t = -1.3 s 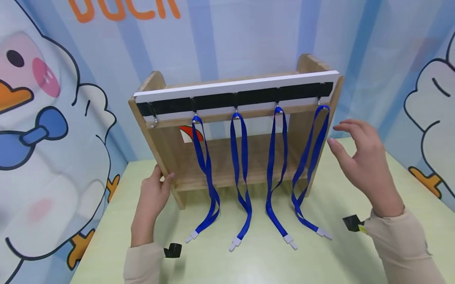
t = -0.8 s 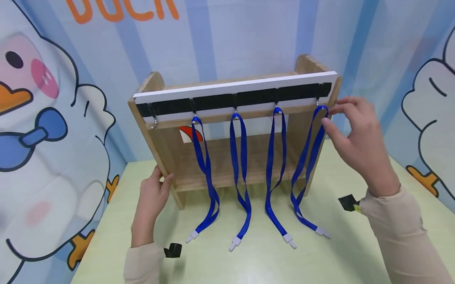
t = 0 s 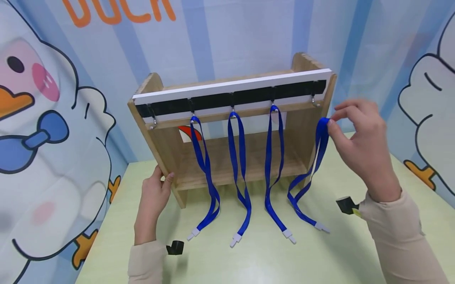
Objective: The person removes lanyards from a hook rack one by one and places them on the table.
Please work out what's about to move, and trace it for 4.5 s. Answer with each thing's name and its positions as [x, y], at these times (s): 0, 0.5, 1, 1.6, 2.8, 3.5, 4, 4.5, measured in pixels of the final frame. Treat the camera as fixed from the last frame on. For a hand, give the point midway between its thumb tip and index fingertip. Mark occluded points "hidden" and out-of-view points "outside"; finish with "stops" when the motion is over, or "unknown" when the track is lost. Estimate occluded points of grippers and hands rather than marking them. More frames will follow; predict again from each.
blue lanyard with white clip: [310, 177] [323, 189] [324, 194] [334, 196] [329, 216] [321, 217] [314, 217] [307, 215]
right hand: [322, 124] [342, 140] [345, 149] [369, 152] [330, 183] [308, 186] [295, 193] [289, 194]

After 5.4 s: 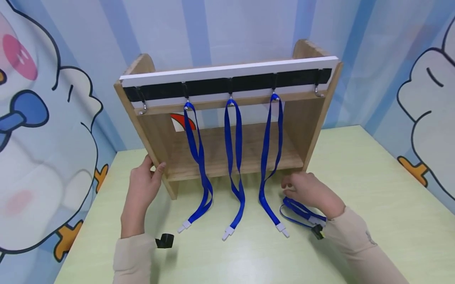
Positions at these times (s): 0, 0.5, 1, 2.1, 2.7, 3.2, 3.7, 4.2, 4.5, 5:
blue lanyard with white clip: [270, 165] [270, 165] [270, 165] [270, 167] [272, 174] [282, 188] [288, 199] [290, 206] [290, 214] [286, 220]
right hand: [278, 188] [274, 174] [279, 150] [276, 106] [286, 114] [302, 140] [311, 154] [316, 174] [316, 184] [309, 193]

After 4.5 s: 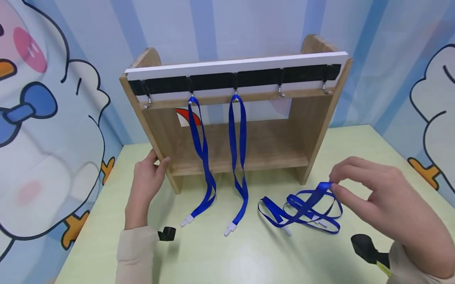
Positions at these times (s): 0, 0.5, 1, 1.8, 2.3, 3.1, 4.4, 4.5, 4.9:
blue lanyard with white clip: [293, 213] [289, 219] [283, 221] [277, 221] [276, 222] [275, 221] [267, 230] stops
right hand: [320, 183] [313, 192] [293, 194] [268, 187] [266, 190] [263, 194] [258, 161] [257, 155] [249, 137]

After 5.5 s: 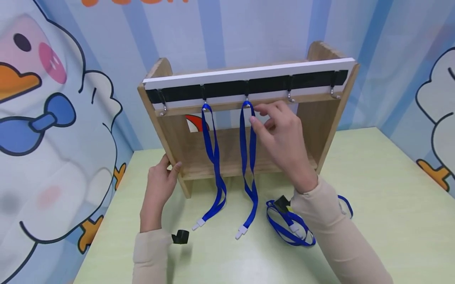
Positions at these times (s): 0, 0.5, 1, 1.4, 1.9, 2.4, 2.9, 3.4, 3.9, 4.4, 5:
blue lanyard with white clip: [249, 170] [249, 170] [247, 176] [246, 188] [247, 201] [243, 207] [241, 215] [238, 216] [244, 215] stops
right hand: [250, 117] [248, 115] [245, 122] [246, 144] [249, 171] [243, 183] [240, 192] [241, 188] [245, 183] [243, 188] [243, 190]

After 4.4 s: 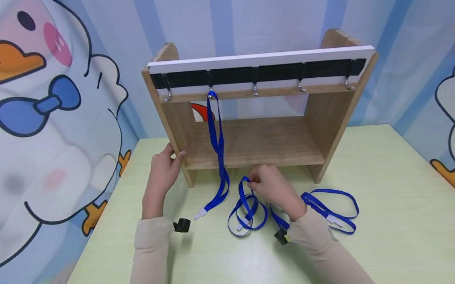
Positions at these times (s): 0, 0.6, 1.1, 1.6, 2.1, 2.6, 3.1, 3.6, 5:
blue lanyard with white clip: [220, 155] [220, 155] [220, 155] [220, 155] [220, 155] [220, 155] [220, 155] [217, 159] [190, 188]
right hand: [246, 181] [246, 184] [249, 188] [250, 181] [242, 162] [229, 133] [218, 119] [213, 109] [177, 160]

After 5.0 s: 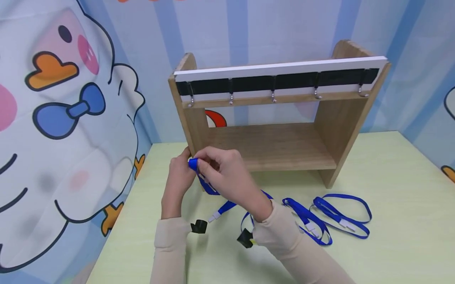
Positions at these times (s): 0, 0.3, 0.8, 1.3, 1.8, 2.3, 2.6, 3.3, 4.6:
blue lanyard with white clip: [210, 189] [205, 197] [205, 203] [213, 204] [219, 201] [219, 204] [222, 205] stops
right hand: [197, 162] [193, 174] [197, 179] [211, 180] [224, 179] [235, 184] [238, 184] [240, 182] [253, 177]

